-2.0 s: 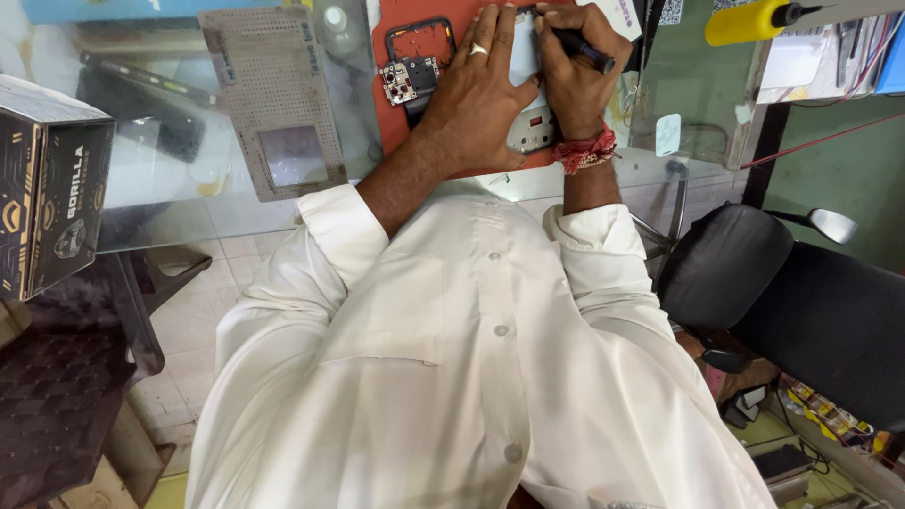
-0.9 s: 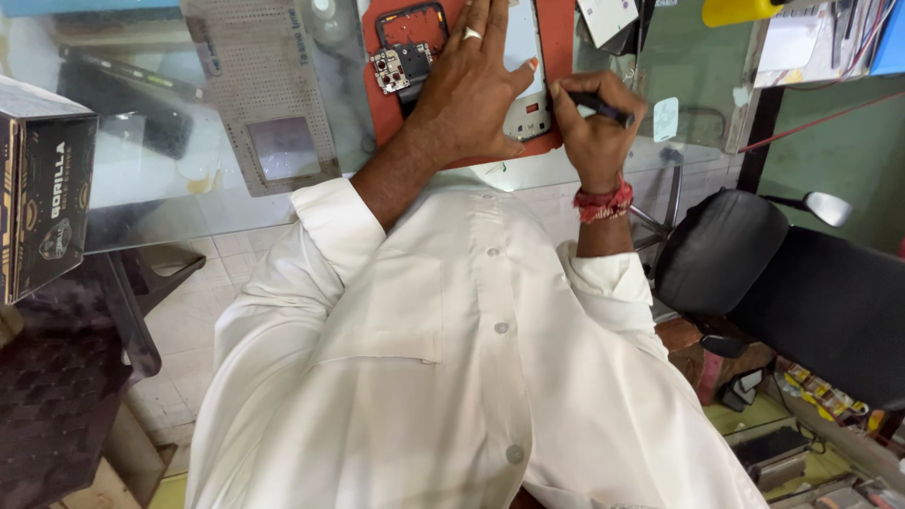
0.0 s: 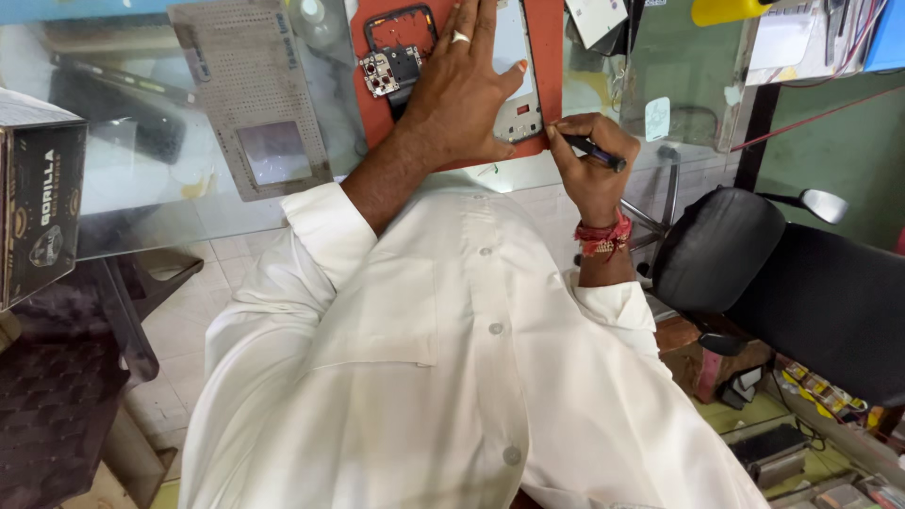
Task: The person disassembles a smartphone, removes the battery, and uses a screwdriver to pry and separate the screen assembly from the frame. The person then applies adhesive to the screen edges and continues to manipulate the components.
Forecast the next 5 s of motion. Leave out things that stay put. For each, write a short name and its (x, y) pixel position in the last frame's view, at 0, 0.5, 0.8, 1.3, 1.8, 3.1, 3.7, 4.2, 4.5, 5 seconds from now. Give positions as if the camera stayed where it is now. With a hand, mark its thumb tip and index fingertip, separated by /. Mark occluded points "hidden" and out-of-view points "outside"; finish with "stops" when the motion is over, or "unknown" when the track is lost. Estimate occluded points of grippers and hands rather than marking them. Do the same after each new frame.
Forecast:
phone screen assembly with silver frame: (509, 64) (509, 64) (509, 64) (509, 64) (509, 64) (532, 93) (506, 90) (499, 103) (500, 110) (500, 113)
black-handled screwdriver: (587, 146) (569, 28) (580, 137) (575, 105) (565, 68) (607, 122) (641, 51) (537, 81) (532, 83) (533, 90)
left hand: (510, 137)/(520, 65) (507, 136)/(516, 65) (508, 138)/(515, 67) (504, 141)/(518, 65) (509, 139)/(518, 67) (501, 109)/(503, 19) (499, 93)/(492, 73) (481, 90)/(472, 51) (479, 86)/(471, 71) (478, 87)/(470, 68)
right hand: (549, 123)/(562, 127) (527, 17)/(539, 19) (542, 115)/(553, 115) (541, 77)/(552, 81) (530, 44)/(543, 50) (577, 106)/(589, 115) (631, 28)/(586, 33) (509, 67)/(518, 57) (505, 64)/(515, 57) (503, 69)/(511, 62)

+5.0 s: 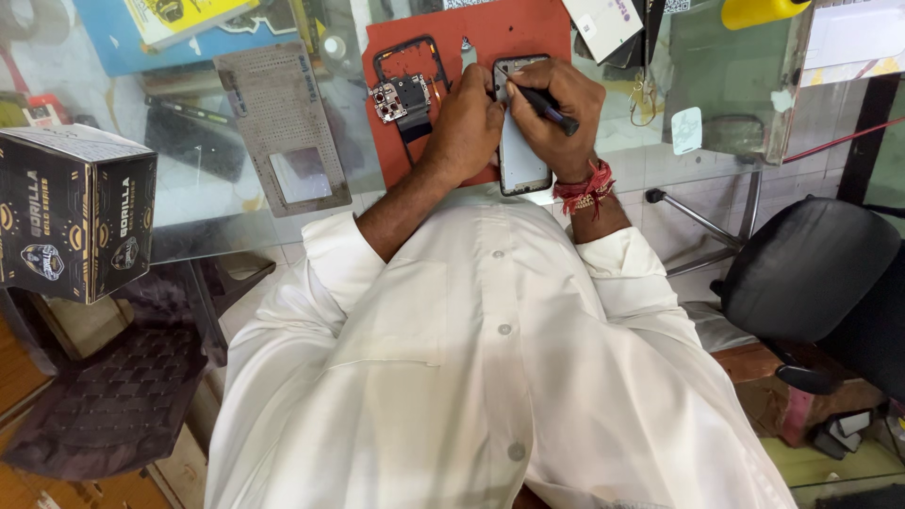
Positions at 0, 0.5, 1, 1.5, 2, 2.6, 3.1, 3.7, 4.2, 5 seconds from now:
black-handled screwdriver: (540, 103) (533, 106) (536, 109) (536, 108) (545, 102) (538, 111) (535, 109) (555, 102) (573, 97) (588, 47)
left hand: (498, 103)/(489, 86) (496, 106)/(490, 88) (497, 104)/(489, 87) (495, 105)/(489, 88) (502, 103)/(488, 88) (498, 92)/(487, 78) (498, 98)/(490, 81) (501, 97)/(489, 76) (504, 96)/(492, 74) (502, 92)/(490, 67)
right hand: (511, 86)/(517, 79) (513, 83)/(524, 81) (508, 86)/(518, 81) (510, 84)/(520, 80) (522, 79)/(532, 77) (510, 93)/(518, 84) (505, 91)/(513, 83) (538, 72)/(548, 71) (544, 65)/(551, 68) (547, 39)/(546, 55)

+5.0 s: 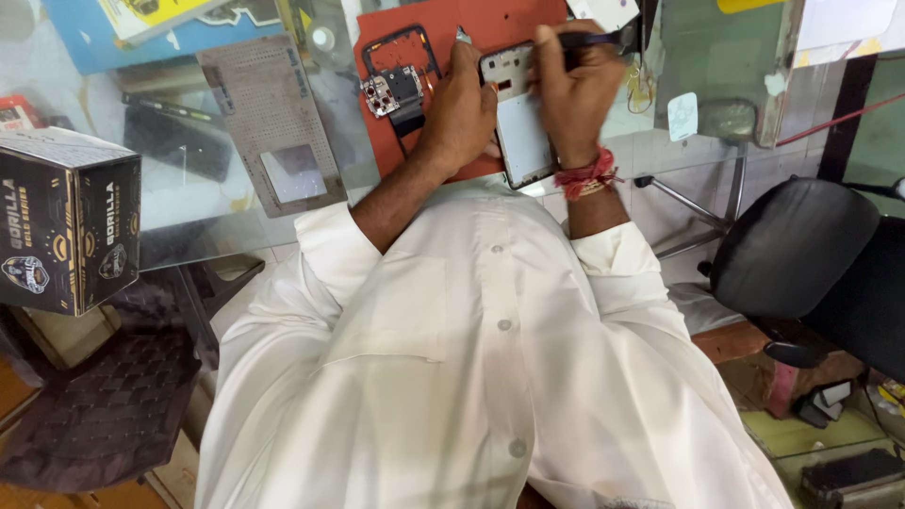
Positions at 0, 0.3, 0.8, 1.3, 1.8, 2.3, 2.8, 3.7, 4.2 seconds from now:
phone screen assembly with silver frame: (519, 116) (519, 114) (517, 115) (518, 125) (534, 124) (529, 125) (530, 126) (535, 125) (541, 119)
black-handled screwdriver: (583, 38) (560, 28) (589, 38) (567, 95) (551, 115) (540, 115) (538, 113) (551, 129) (615, 145)
left hand: (495, 85)/(482, 60) (490, 91)/(477, 65) (492, 86)/(477, 64) (490, 99)/(498, 107) (492, 113)/(504, 100) (490, 116)/(504, 103) (491, 115)/(504, 100) stops
right hand: (540, 30)/(539, 46) (523, 25)/(528, 37) (548, 24)/(550, 36) (529, 84)/(538, 77) (519, 104)/(526, 95) (508, 109)/(514, 101) (507, 103)/(513, 94) (527, 106)/(538, 105) (595, 118)/(607, 119)

